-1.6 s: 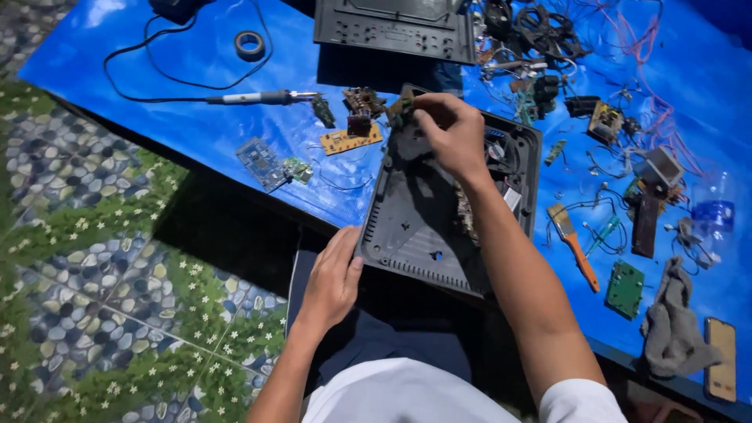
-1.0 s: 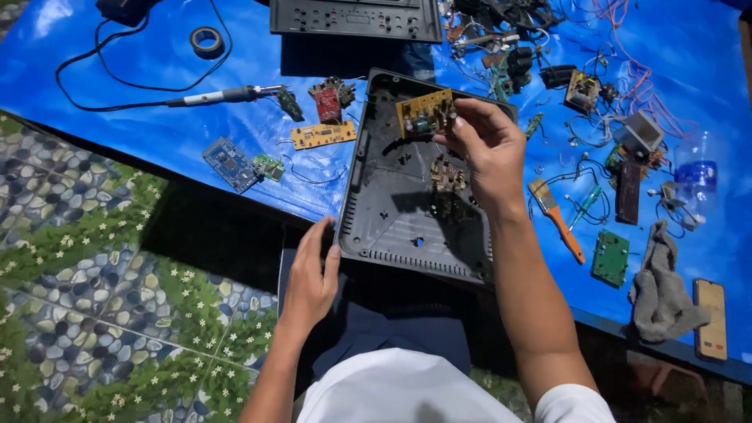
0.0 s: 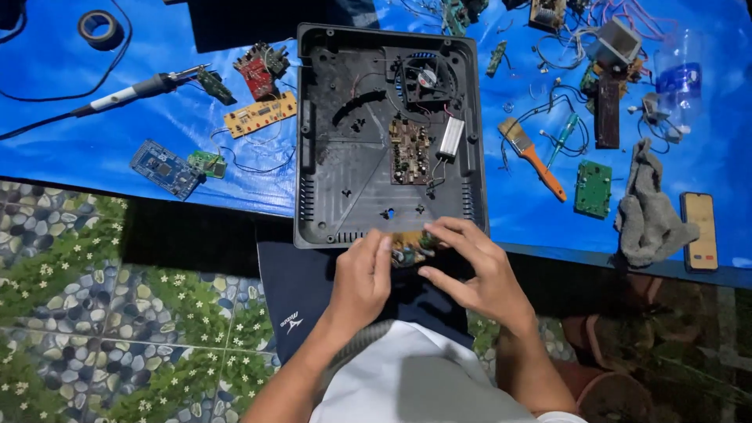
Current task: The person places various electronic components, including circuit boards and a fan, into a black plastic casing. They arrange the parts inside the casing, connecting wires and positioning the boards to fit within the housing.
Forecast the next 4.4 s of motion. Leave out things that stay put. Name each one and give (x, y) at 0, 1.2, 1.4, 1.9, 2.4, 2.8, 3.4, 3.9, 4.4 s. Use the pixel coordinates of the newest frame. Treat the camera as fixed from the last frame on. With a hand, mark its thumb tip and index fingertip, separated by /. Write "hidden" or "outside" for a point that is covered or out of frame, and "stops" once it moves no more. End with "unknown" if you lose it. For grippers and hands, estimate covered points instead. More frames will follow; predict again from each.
small yellow circuit board with transformer: (409, 247) (389, 263) (385, 263) (382, 262) (377, 264) (374, 263) stops
left hand: (383, 237)/(397, 256) (372, 254)/(369, 278) (366, 254)/(365, 279) (362, 259)/(355, 279) (356, 261)/(352, 282) (352, 261)/(346, 282) stops
right hand: (424, 269)/(426, 221) (454, 161)/(454, 125) (456, 162)/(451, 125) (450, 174)/(437, 155) (444, 173)/(445, 158) (441, 169)/(450, 158) (448, 168)/(437, 166) (458, 167)/(444, 168) (443, 177)/(451, 170)

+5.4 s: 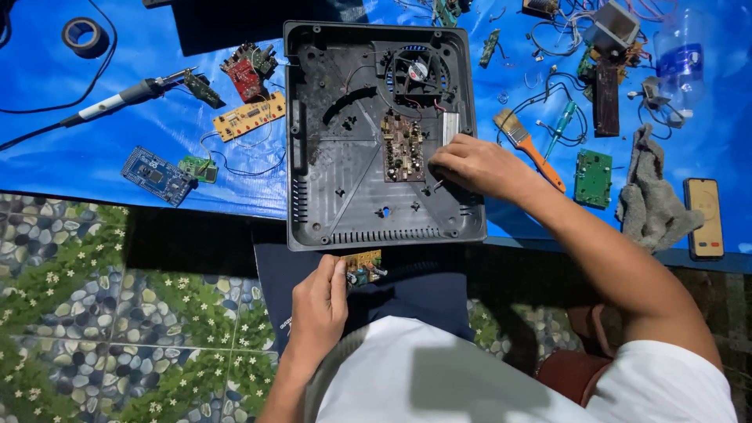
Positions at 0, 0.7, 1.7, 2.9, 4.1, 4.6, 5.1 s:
right hand: (448, 169)/(434, 158) (457, 164)/(433, 151) (442, 167)/(443, 151) (450, 174)/(425, 160) (457, 162)/(422, 150) (452, 168)/(451, 156) (429, 182)/(471, 187)

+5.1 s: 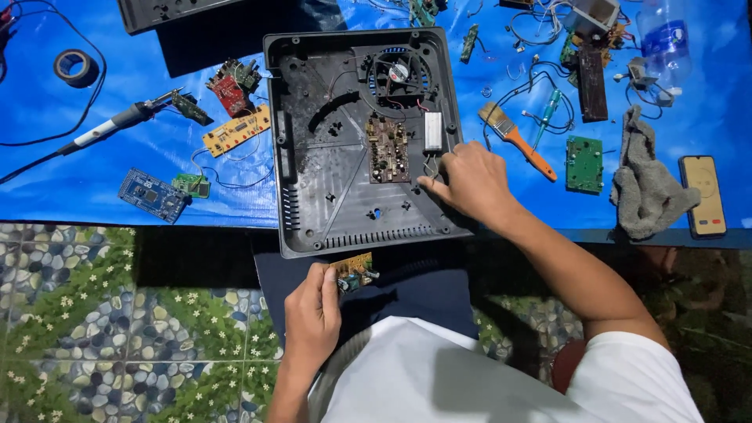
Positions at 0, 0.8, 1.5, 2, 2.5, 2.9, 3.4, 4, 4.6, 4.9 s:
small yellow circuit board with transformer: (353, 270) (414, 250) (504, 162) (514, 161) stops
left hand: (329, 276)/(332, 296) (395, 241)/(400, 257) (362, 239)/(367, 246) (425, 222)/(421, 200) (438, 195)/(423, 173) (427, 184)/(422, 171) (425, 189)/(426, 169) (428, 184)/(432, 168) (428, 187)/(427, 172) (434, 181)/(431, 173)
right hand: (419, 181)/(461, 183) (423, 270)/(418, 233) (503, 173)/(521, 163) (445, 178)/(442, 171) (439, 172)/(437, 172) (440, 175)/(439, 171) (439, 172)/(436, 165) (444, 171)/(446, 167) (436, 162)/(441, 163) (437, 159)/(436, 159)

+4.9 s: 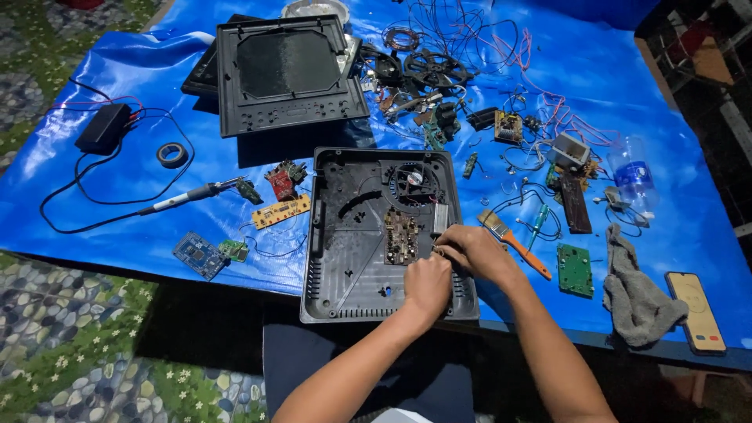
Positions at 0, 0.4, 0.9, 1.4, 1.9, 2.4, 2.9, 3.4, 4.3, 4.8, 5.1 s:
left hand: (437, 268)/(435, 261) (440, 263)/(441, 265) (439, 266)/(432, 273) (439, 261)/(431, 257) (422, 264)/(421, 258) (428, 260)/(425, 258) (427, 263)/(425, 270) (430, 284)/(417, 276) (396, 305)/(391, 301) (344, 333)/(345, 327) (342, 347)/(341, 341)
right hand: (440, 247)/(439, 247) (445, 247)/(443, 248) (449, 253)/(441, 250) (440, 256)/(432, 245) (429, 247)/(427, 242) (431, 242)/(427, 238) (430, 248)/(426, 244) (440, 254)/(434, 244) (444, 260)/(433, 258) (447, 266)/(432, 249) (454, 269)/(437, 255)

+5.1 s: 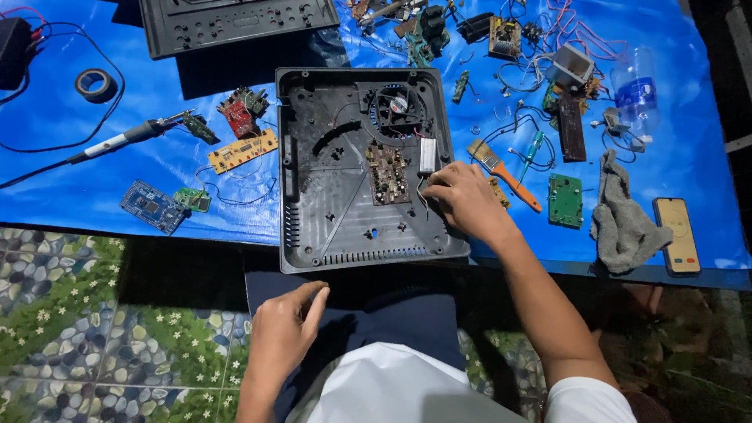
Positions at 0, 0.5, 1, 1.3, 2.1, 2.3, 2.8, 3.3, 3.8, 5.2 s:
small yellow circuit board with transformer: (498, 194) (498, 194) (498, 194) (498, 194) (498, 194) (498, 194) (498, 194) (498, 194) (498, 194) (430, 224)
left hand: (325, 296)/(325, 289) (321, 316)/(312, 305) (303, 311)/(293, 316) (303, 308)/(295, 313) (304, 309)/(293, 314) (303, 308)/(292, 314) (303, 307)/(290, 310) (301, 299)/(290, 300) (296, 289)/(277, 281) (297, 288)/(277, 279)
right hand: (443, 206)/(424, 192) (437, 205)/(427, 195) (420, 173)/(434, 147) (422, 175)/(432, 151) (419, 176)/(430, 153) (420, 175)/(431, 150) (416, 166)/(425, 143) (456, 175)/(465, 152) (488, 216)/(517, 189) (428, 239)/(453, 233)

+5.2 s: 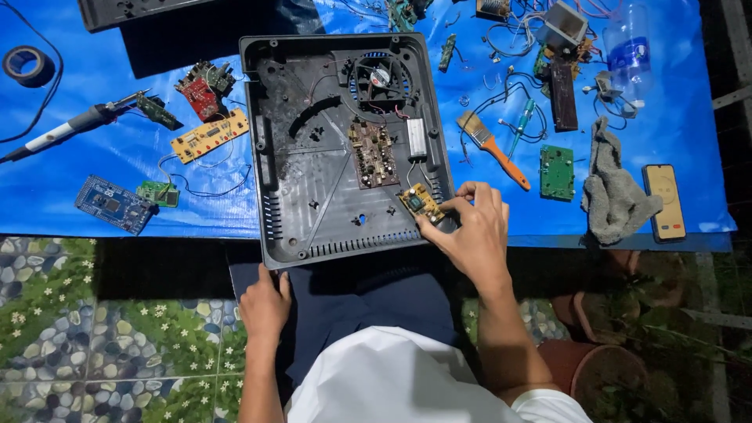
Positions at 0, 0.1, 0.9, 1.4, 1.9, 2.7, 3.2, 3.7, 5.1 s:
right hand: (420, 221)/(446, 214) (420, 219)/(442, 218) (441, 190)/(432, 182) (431, 203)/(424, 192) (435, 199)/(433, 195) (433, 199)/(434, 198) (436, 198)/(431, 197) (437, 195)/(430, 192) (425, 152)/(422, 124)

